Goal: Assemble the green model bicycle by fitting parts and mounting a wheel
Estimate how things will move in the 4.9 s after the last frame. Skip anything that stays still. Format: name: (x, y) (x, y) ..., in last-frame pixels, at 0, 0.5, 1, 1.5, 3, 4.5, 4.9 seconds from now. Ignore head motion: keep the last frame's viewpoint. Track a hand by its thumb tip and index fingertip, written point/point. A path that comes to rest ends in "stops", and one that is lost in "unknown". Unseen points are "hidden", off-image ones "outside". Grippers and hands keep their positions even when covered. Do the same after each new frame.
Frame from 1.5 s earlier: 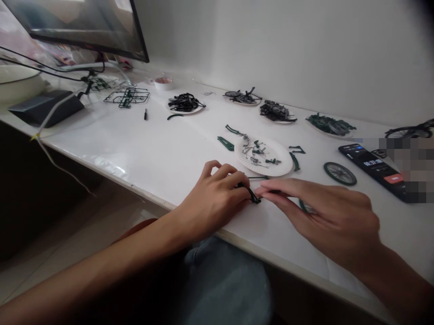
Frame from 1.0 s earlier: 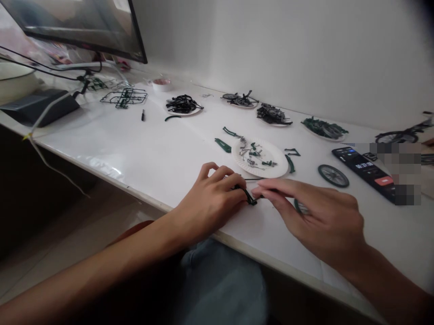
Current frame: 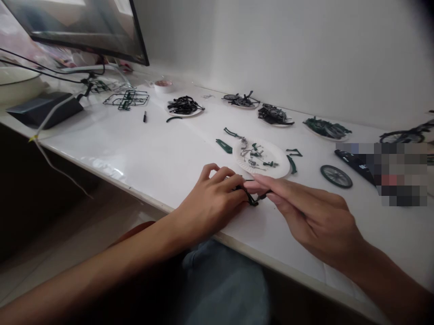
small black screwdriver: (264, 195) (266, 194) (265, 194) (263, 196) (276, 192) (275, 193) (282, 200)
right hand: (269, 196)/(254, 176) (268, 192)/(258, 181) (269, 196)/(254, 184) (272, 194)/(257, 181) (265, 192)/(262, 184) (264, 193)/(258, 186) (263, 196)/(255, 193)

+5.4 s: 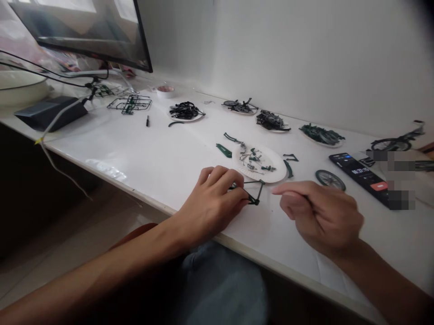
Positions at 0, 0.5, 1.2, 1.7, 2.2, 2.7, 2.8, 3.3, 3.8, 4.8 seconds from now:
green model bicycle frame: (250, 192) (250, 193) (251, 203) (240, 201) (237, 193) (253, 182) (251, 184) (239, 186) stops
small black screwdriver: (278, 206) (279, 208) (291, 190) (283, 197) (278, 195) (294, 184) (291, 185) (322, 167) (313, 180) (272, 209)
small silver chainring: hidden hidden hidden hidden hidden hidden hidden (291, 163) (275, 178) (258, 194)
left hand: (246, 198)/(245, 199) (245, 196)/(246, 198) (248, 216)/(248, 199) (215, 192)/(213, 197) (240, 170)/(236, 169) (264, 153)/(264, 157) (262, 151)/(262, 155) (291, 160)/(286, 156) (289, 150)/(277, 152) (266, 142)/(259, 146)
right hand: (281, 192)/(271, 192) (256, 207)/(252, 197) (274, 187)/(266, 184) (261, 205)/(262, 197) (263, 202)/(273, 203) (276, 188)/(285, 190) (274, 190)/(285, 192) (296, 166)/(318, 175) (279, 180)/(308, 189) (265, 197)/(264, 210)

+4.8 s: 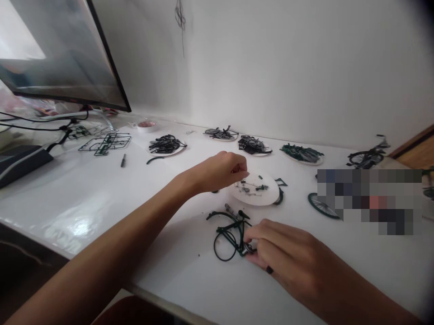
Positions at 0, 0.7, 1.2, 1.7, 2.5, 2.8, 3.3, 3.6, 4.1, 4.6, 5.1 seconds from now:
small black screwdriver: (269, 269) (311, 219) (302, 210) (312, 212) (280, 265) (278, 263) (276, 261) (280, 258) (272, 258) hidden hidden
small silver chainring: (250, 246) (259, 220) (264, 204) (265, 201) (241, 249) (239, 246) (237, 243) (241, 241) (237, 242) (250, 240) (250, 240)
left hand: (247, 176)/(242, 180) (280, 211)/(259, 204) (261, 210)/(256, 208) (254, 204)/(255, 206) (212, 179)/(206, 177) (216, 190)/(207, 185) (214, 190)/(206, 183) (214, 190)/(206, 183) (214, 191)/(207, 182) (226, 182)/(220, 183) (240, 176)/(235, 181)
right hand: (258, 250)/(260, 271) (274, 211)/(312, 236) (272, 208)/(304, 223) (273, 208)/(313, 226) (255, 259)/(291, 274) (250, 256)/(286, 270) (247, 251)/(281, 269) (251, 252)/(284, 268) (248, 250)/(274, 268) (287, 205)/(322, 218) (308, 198)/(321, 205)

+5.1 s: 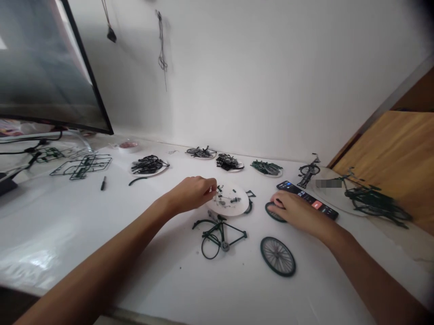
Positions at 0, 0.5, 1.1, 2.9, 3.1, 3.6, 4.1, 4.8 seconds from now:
green spoked model wheel: (276, 211) (276, 211) hidden hidden (264, 190) (249, 195) (247, 205) (245, 204)
left hand: (215, 191)/(212, 196) (216, 193)/(214, 197) (219, 195)/(216, 199) (240, 205)/(240, 205) (238, 201)/(240, 201) (241, 198)/(237, 196) (243, 202)/(249, 201) (245, 199)/(243, 197)
right hand: (269, 205)/(278, 209) (267, 198)/(271, 199) (246, 203)/(237, 205) unknown

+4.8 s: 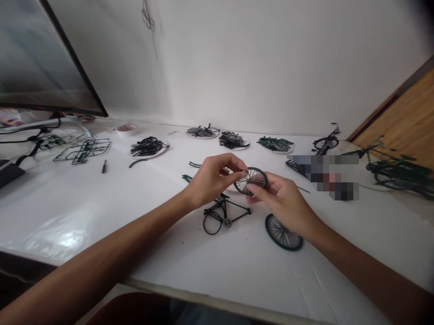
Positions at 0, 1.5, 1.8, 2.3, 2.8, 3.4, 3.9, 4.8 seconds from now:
green spoked model wheel: (250, 181) (257, 175) (257, 177) (257, 177) (256, 180) (253, 180) (253, 178) (257, 175)
left hand: (249, 175)/(248, 173) (255, 182)/(254, 161) (257, 185)/(259, 163) (252, 180)/(258, 164) (252, 183)/(261, 175) (253, 178)/(250, 171) (251, 179)/(254, 176) (253, 178)/(254, 174)
right hand: (248, 184)/(246, 181) (252, 184)/(249, 178) (254, 183)/(251, 182) (252, 185)/(249, 182) (250, 188)/(253, 192) (249, 184)/(251, 188) stops

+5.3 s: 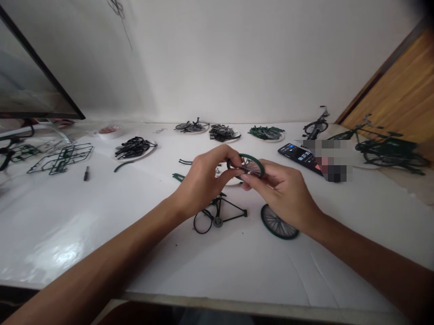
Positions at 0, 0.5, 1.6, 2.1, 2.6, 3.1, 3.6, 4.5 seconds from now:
green model bicycle frame: (216, 212) (216, 212) (216, 212) (216, 212) (216, 212) (216, 212) (216, 212) (210, 201)
green spoked model wheel: (245, 167) (249, 167) (249, 166) (248, 171) (262, 158) (273, 147) (253, 169) (242, 232)
left hand: (241, 169)/(241, 167) (241, 170)/(240, 151) (241, 171)/(245, 152) (244, 189)/(249, 154) (193, 155)/(197, 155) (185, 163)/(190, 162) (193, 157)/(198, 157) (193, 216)/(203, 213)
right hand: (243, 176)/(245, 183) (249, 175)/(243, 172) (249, 172)/(244, 169) (245, 170)/(244, 176) (259, 155)/(261, 163) (274, 140)/(273, 151) (250, 167)/(257, 178) (238, 234)/(220, 226)

